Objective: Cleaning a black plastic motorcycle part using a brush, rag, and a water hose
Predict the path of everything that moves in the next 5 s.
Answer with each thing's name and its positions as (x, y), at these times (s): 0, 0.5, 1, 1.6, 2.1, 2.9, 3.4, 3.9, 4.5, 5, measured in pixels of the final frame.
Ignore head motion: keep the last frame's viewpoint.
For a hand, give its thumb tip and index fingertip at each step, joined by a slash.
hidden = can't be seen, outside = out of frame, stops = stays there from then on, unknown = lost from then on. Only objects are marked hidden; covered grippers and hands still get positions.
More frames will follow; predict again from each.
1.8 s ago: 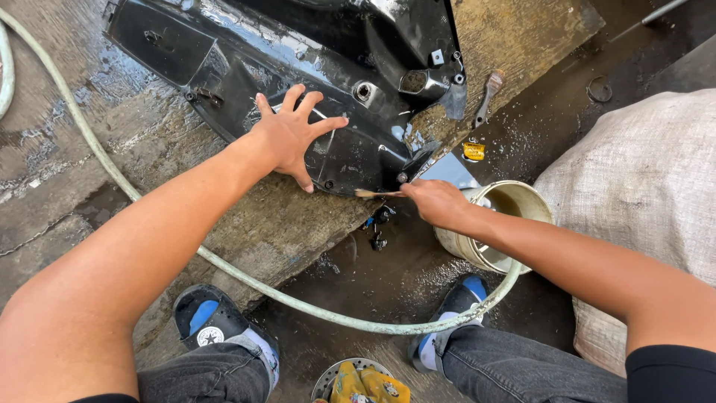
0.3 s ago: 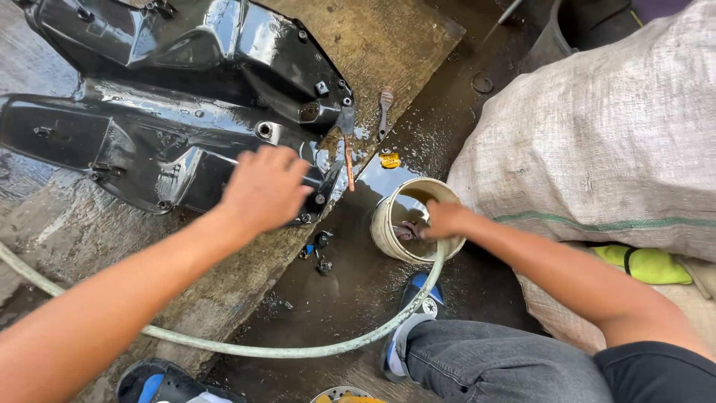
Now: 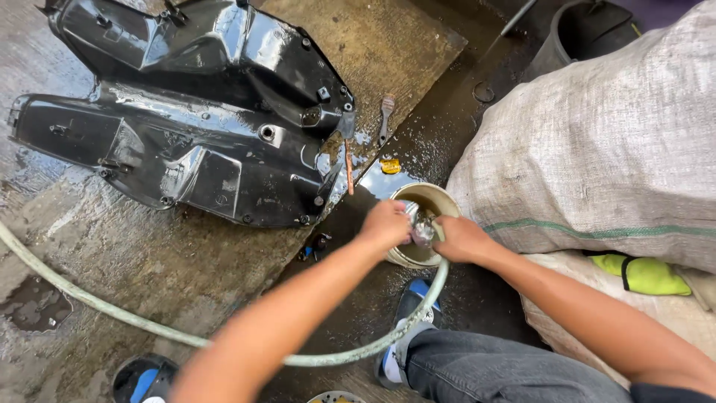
pale green water hose: (308, 360) (289, 381) (290, 374) (291, 373) (293, 371) (302, 378) (295, 394) (295, 385) outside (130, 392)
left hand: (407, 217)/(409, 213) (430, 218)/(426, 230) (430, 217)/(429, 227) (432, 214)/(432, 226) (429, 212)/(431, 222) (429, 210)/(438, 215) (430, 201)/(431, 215) (419, 197)/(430, 209) (345, 206)/(339, 206) (310, 248)/(318, 248)
right hand: (435, 249)/(437, 228) (445, 272)/(442, 245) (448, 265)/(446, 244) (451, 261)/(447, 241) (454, 261)/(448, 238) (457, 261)/(454, 242) (441, 250)/(439, 272) (445, 239)/(442, 261) (368, 245)/(368, 230) (353, 239)/(351, 218)

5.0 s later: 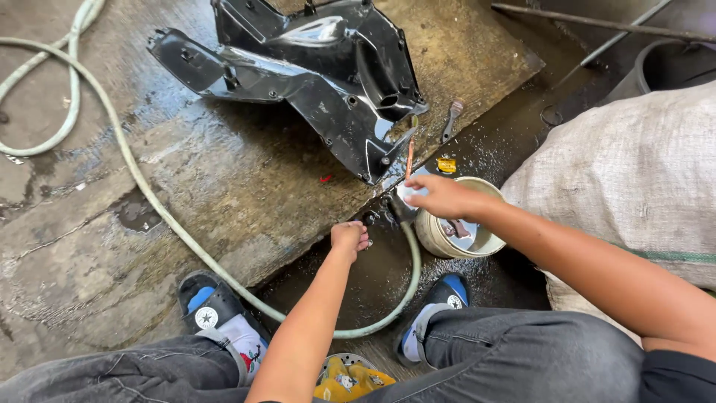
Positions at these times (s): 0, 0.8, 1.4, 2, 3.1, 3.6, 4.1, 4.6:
black plastic motorcycle body panel: (308, 78) (346, 95) (297, 82) (300, 79) (299, 82) (301, 89) stops
wide black-handled paintbrush: (452, 120) (452, 120) (452, 120) (444, 115) (470, 180) (467, 160) (343, 117) (342, 132)
left hand: (356, 223)/(362, 225) (345, 90)/(326, 78) (292, 170)/(334, 124) (297, 177)/(329, 131) (315, 180)/(331, 128) (314, 184)/(329, 119) stops
right hand: (408, 204)/(407, 190) (415, 153)/(430, 122) (444, 158)/(446, 153) (432, 148)/(446, 137) (460, 213)/(463, 210) (482, 195)/(481, 195) (362, 179)/(358, 172) (360, 186)/(353, 183)

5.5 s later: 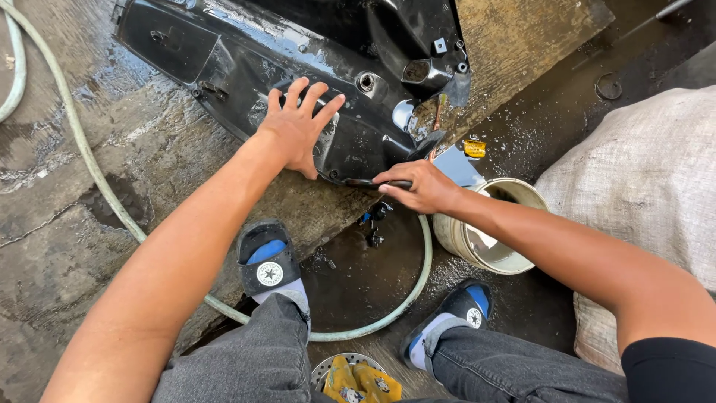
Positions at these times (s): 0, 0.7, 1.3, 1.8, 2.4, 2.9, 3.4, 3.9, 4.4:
wide black-handled paintbrush: (376, 184) (396, 178) (359, 177) (355, 180) (352, 188) (362, 161) (373, 154) (364, 191) (373, 183)
right hand: (384, 187)/(375, 184) (396, 183)/(390, 180) (360, 180)/(355, 176) (351, 181)/(349, 178) (351, 195)/(348, 190) (366, 164)/(360, 161) (379, 152)/(372, 156) (368, 197)/(360, 189) (372, 189)/(368, 184)

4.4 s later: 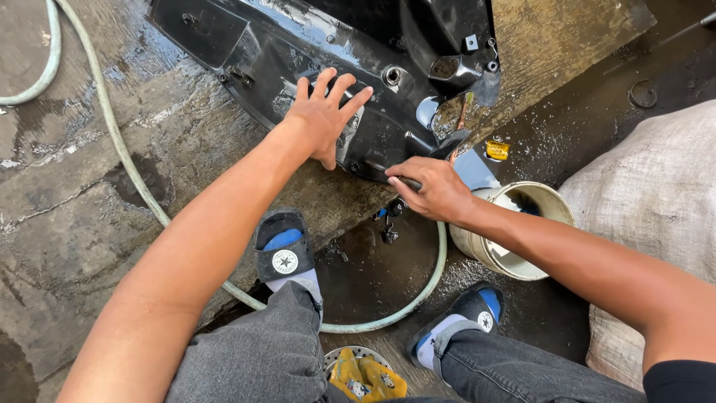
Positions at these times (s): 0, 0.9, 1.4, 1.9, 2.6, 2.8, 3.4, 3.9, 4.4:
wide black-handled paintbrush: (394, 177) (384, 162) (399, 157) (407, 150) (410, 120) (426, 133) (427, 134) (424, 148) (422, 183)
left hand: (326, 169)/(365, 91) (328, 173)/(365, 90) (333, 175)/(366, 89) (352, 183)/(369, 93) (338, 178)/(369, 93) stops
right hand: (393, 183)/(389, 177) (390, 168)/(380, 160) (407, 164)/(395, 158) (412, 157)/(403, 154) (418, 131)/(410, 125) (431, 141)/(424, 135) (432, 144)/(428, 141) (433, 171)/(431, 166) (437, 200)/(433, 195)

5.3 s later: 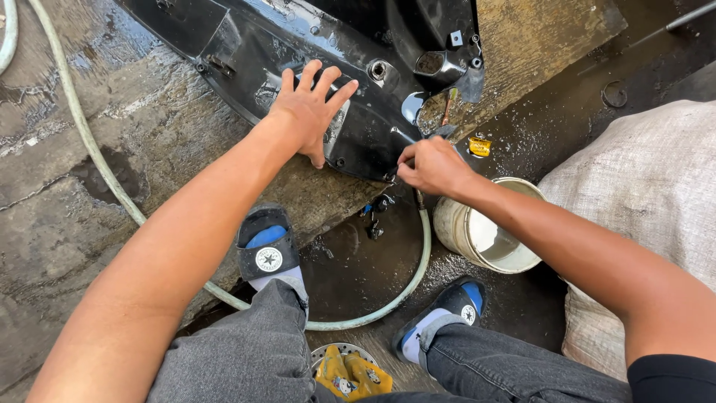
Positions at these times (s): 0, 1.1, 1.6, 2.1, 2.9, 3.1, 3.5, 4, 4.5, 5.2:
black plastic motorcycle body panel: (320, 43) (319, 44) (317, 58) (316, 59) (315, 56) (316, 54) (319, 59) stops
wide black-handled paintbrush: (399, 169) (440, 180) (451, 173) (427, 171) (461, 149) (441, 181) (450, 178) (436, 125) (433, 122) (464, 104)
left hand: (316, 169)/(350, 82) (311, 164)/(356, 84) (340, 190)/(379, 128) (338, 193)/(378, 133) (335, 193)/(376, 132) (338, 193)/(378, 131) (338, 192)/(379, 133) (340, 193)/(379, 134) (335, 194)/(378, 131) (333, 194)/(378, 131)
right hand: (407, 166)/(405, 169) (447, 193)/(442, 182) (452, 182)/(451, 171) (425, 187)/(431, 181) (464, 168)/(462, 161) (448, 205)/(445, 195) (449, 182)/(454, 173) (431, 122)/(434, 119) (438, 128)/(445, 129) (460, 109)/(467, 118)

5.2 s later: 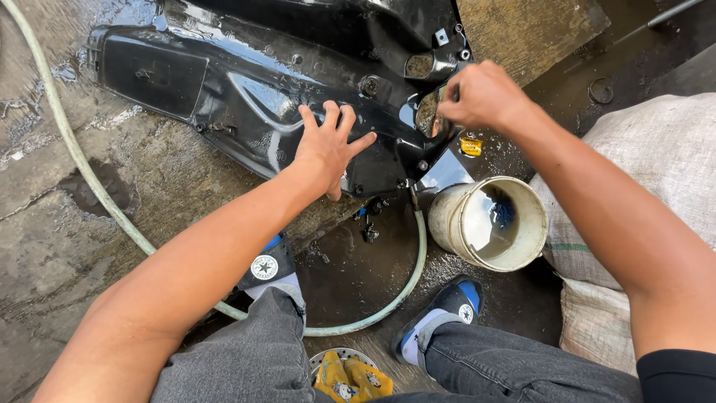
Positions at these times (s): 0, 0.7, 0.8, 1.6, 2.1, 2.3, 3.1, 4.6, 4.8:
black plastic motorcycle body panel: (300, 65) (301, 65) (299, 66) (298, 66) (309, 62) (331, 68) (336, 66) (324, 77) (325, 76)
wide black-handled paintbrush: (451, 98) (438, 133) (440, 132) (429, 153) (512, 139) (534, 225) (546, 230) (373, 191) (393, 196)
left hand: (327, 196)/(368, 131) (331, 195)/(368, 133) (330, 195)/(368, 133) (329, 195)/(367, 133) (331, 199)/(372, 120) (323, 177)/(344, 101) (313, 192)/(320, 161) (330, 206)/(363, 121) (331, 206)/(364, 123)
right hand: (447, 104)/(455, 112) (437, 135)/(448, 135) (438, 138)/(446, 137) (432, 153)/(436, 150) (495, 151)/(498, 145) (530, 226)/(526, 227) (550, 230)/(545, 227) (383, 199)/(376, 200) (401, 203)/(396, 203)

